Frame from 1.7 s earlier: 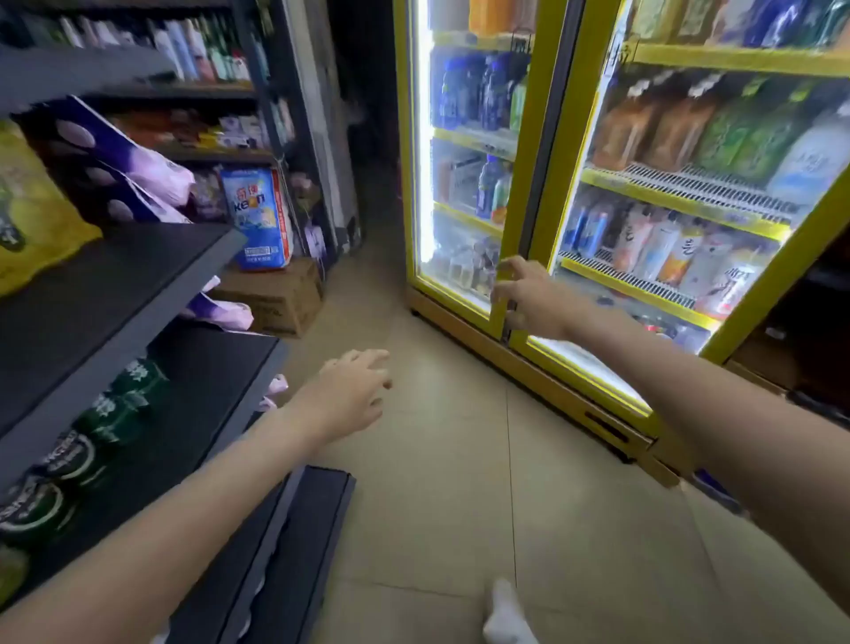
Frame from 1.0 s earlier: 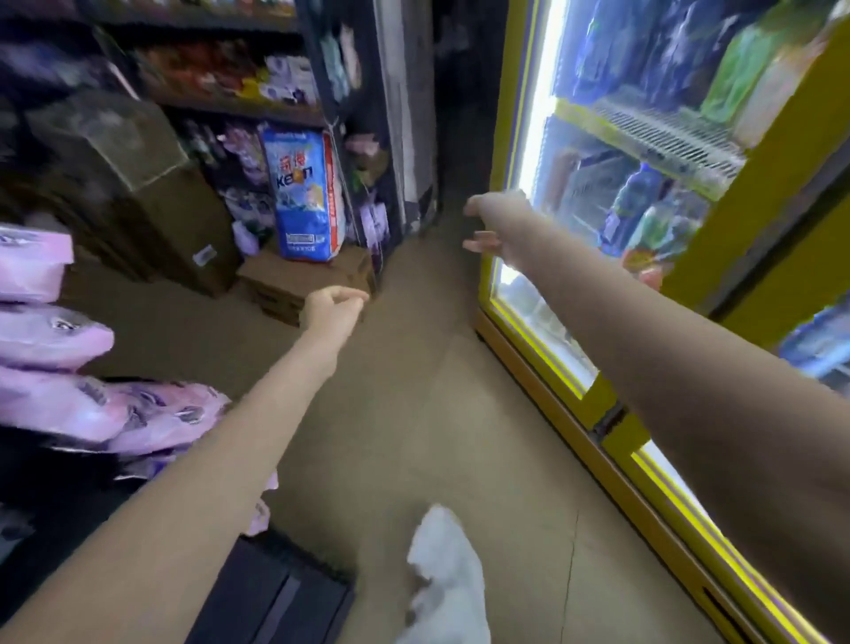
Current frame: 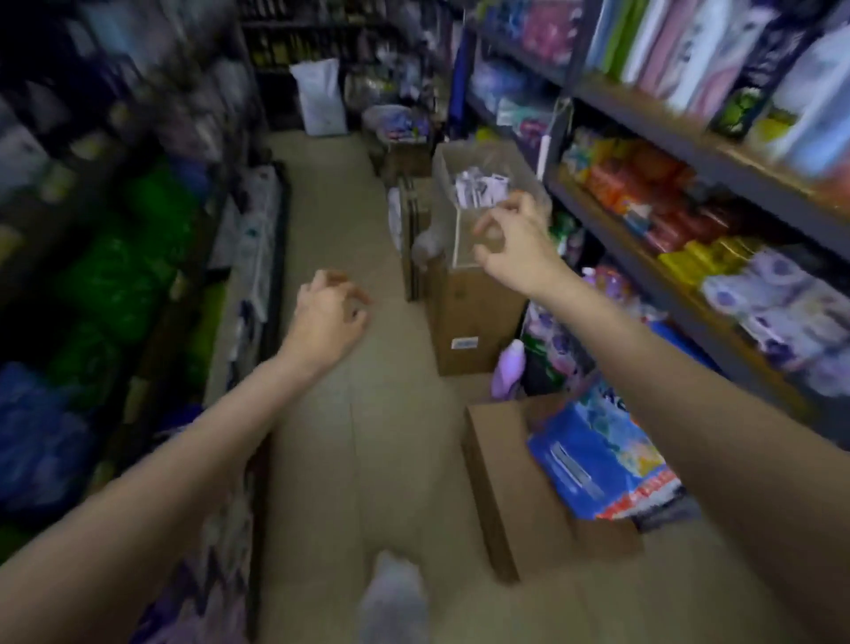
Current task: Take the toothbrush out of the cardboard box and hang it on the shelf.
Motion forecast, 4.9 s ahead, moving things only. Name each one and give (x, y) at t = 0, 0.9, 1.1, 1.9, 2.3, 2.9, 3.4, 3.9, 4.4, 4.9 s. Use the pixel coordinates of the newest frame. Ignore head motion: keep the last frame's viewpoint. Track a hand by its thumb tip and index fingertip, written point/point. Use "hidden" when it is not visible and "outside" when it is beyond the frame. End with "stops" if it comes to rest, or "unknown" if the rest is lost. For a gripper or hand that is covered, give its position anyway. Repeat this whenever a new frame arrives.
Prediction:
green toothbrush in pink card pack: hidden hidden hidden hidden hidden hidden (442, 119) (462, 171) (492, 100) (489, 122)
green toothbrush in pink card pack: hidden hidden hidden hidden hidden hidden hidden (449, 60) (449, 60) (481, 139)
left hand: (359, 309)/(363, 300) (326, 86)/(329, 88) (325, 65)/(329, 66) outside outside outside (465, 63)/(480, 62) (475, 120)/(493, 118) (476, 101)/(505, 92) (476, 114)/(493, 110)
right hand: (474, 240)/(479, 228) (356, 13)/(358, 19) (360, 10)/(362, 16) outside outside outside (456, 105)/(465, 108) (471, 168)/(476, 164) (512, 90)/(511, 88) (494, 164)/(515, 168)

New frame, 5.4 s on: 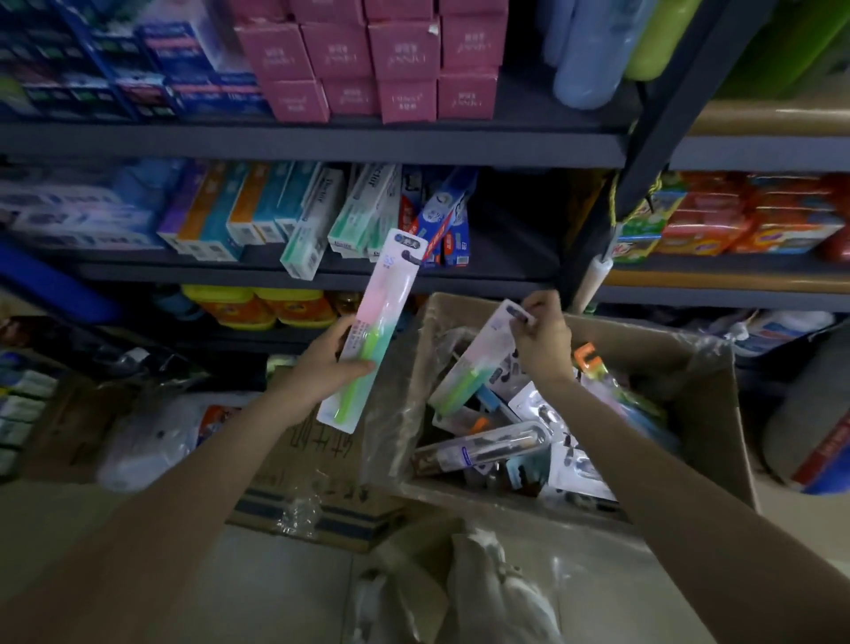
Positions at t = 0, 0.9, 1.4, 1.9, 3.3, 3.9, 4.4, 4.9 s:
green toothbrush in pink card pack: (372, 332) outside outside outside outside outside stops
green toothbrush in pink card pack: (479, 359) outside outside outside outside hidden hidden hidden
left hand: (378, 357)/(369, 311) outside outside outside outside outside (409, 285)/(434, 261) (432, 354)/(448, 316)

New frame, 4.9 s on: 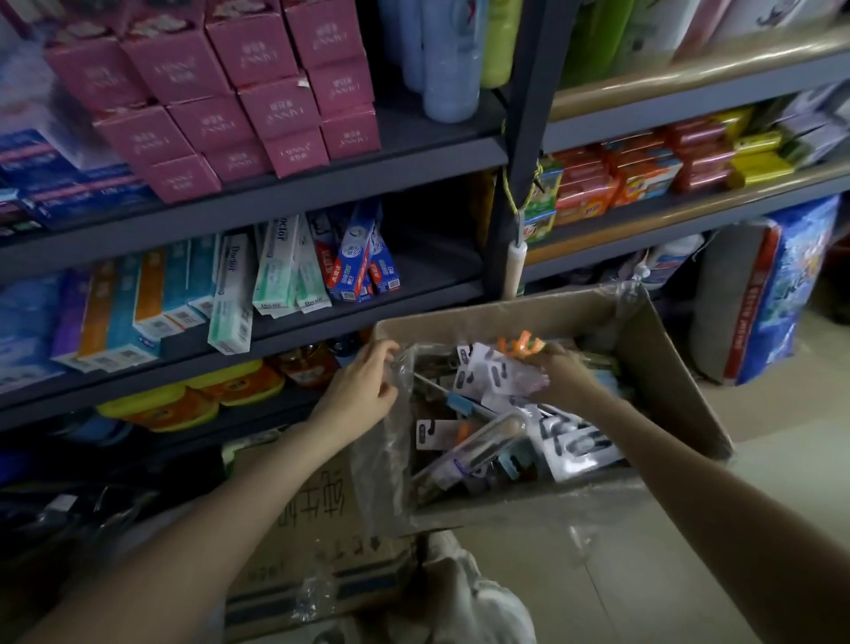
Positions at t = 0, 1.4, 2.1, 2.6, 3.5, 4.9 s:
blue toothbrush in pink card pack: hidden (284, 197) outside outside outside outside
gray toothbrush in white card pack: hidden (413, 225) outside outside outside outside
left hand: (396, 380)/(400, 339) (275, 209)/(275, 180) outside outside outside outside
right hand: (521, 395)/(521, 351) (414, 210)/(403, 203) outside outside outside outside

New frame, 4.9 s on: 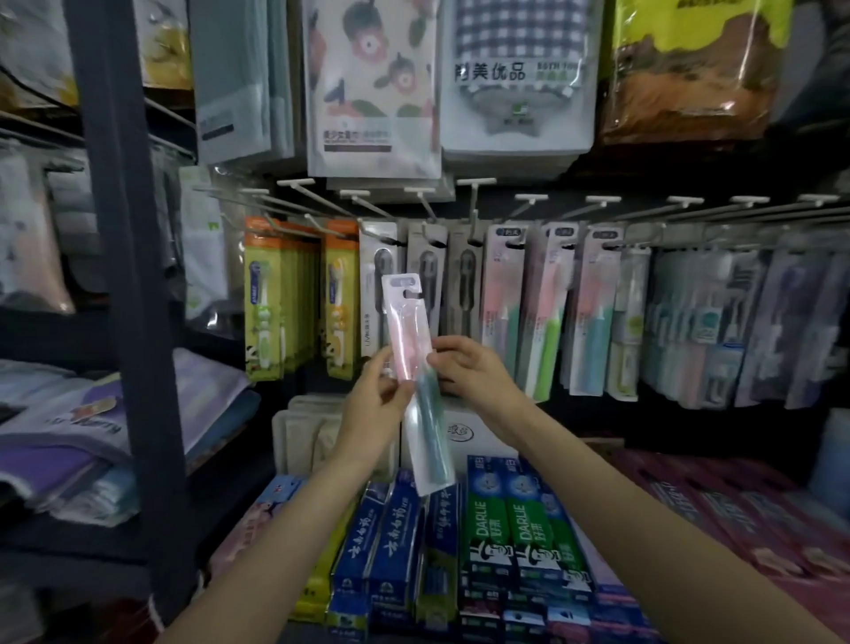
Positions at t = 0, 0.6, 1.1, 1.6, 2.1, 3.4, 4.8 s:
blue toothbrush in pink card pack: (418, 384) (572, 339) (652, 347) (628, 328) (607, 301) stops
gray toothbrush in white card pack: hidden hidden hidden hidden hidden outside (477, 444)
gray toothbrush in white card pack: hidden hidden hidden hidden hidden outside (638, 438)
left hand: (416, 377)/(406, 342) (423, 402)/(414, 370) (447, 399)/(440, 365) (481, 412)/(474, 374) (506, 448)/(504, 416) outside (489, 468)/(489, 443)
right hand: (428, 359)/(427, 348) (567, 317)/(563, 305) (647, 317)/(642, 307) (625, 296)/(624, 293) (666, 368)/(674, 366) outside (630, 415)/(640, 408)

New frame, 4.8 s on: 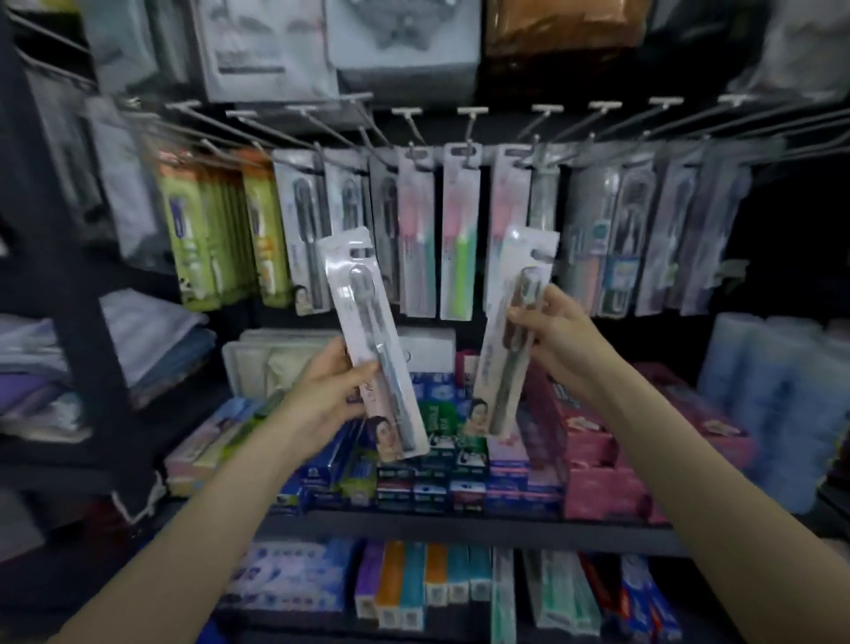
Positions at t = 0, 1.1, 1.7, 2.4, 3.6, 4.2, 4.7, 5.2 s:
gray toothbrush in white card pack: (373, 345) (327, 251) (286, 261) (338, 238) stops
gray toothbrush in white card pack: (511, 333) (494, 329) (452, 324) (459, 321) (404, 249) (405, 239) (388, 234) (388, 234)
left hand: (380, 363)/(382, 342) (334, 259)/(301, 202) (280, 268)/(264, 206) (333, 253)/(304, 193) (280, 335)/(279, 296) (287, 346)/(293, 308) (368, 383)/(383, 356) outside/(675, 629)
right hand: (506, 314)/(513, 307) (471, 293)/(468, 264) (430, 290)/(434, 263) (435, 287)/(440, 258) (382, 214)/(385, 186) (387, 197)/(400, 186) (509, 357)/(507, 348) outside

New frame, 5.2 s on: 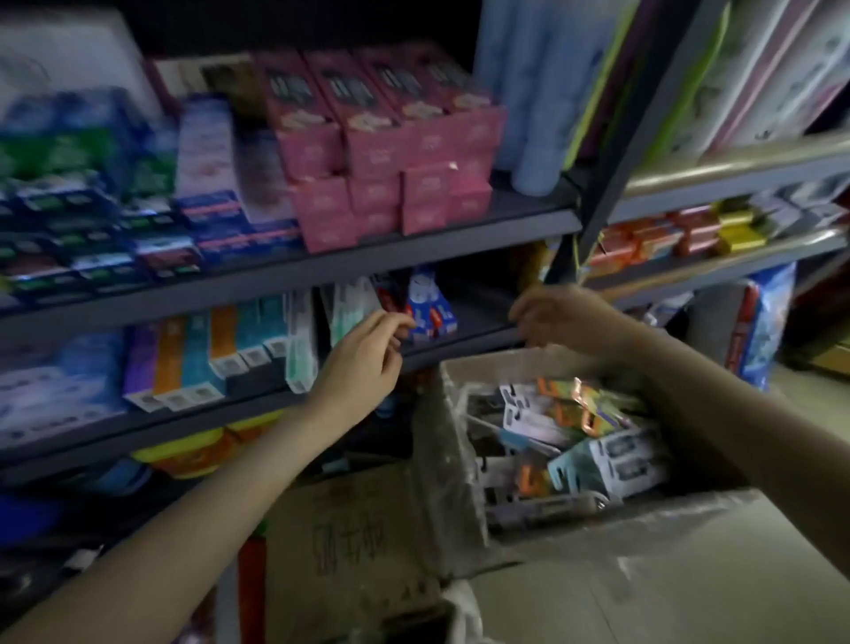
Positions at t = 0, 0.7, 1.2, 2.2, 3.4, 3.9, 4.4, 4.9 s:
toothbrush in clear case with blue label: (505, 436) (514, 435) (563, 386) (512, 372) outside outside outside outside
toothbrush in clear case with purple label: (545, 509) (545, 509) (545, 509) (538, 464) outside outside outside hidden
left hand: (395, 341)/(414, 320) (450, 434)/(461, 411) (492, 415)/(484, 399) (509, 393)/(498, 347) outside outside outside outside
right hand: (531, 332)/(515, 327) (549, 454)/(549, 444) (589, 370)/(598, 389) (549, 419)/(549, 420) outside outside outside outside

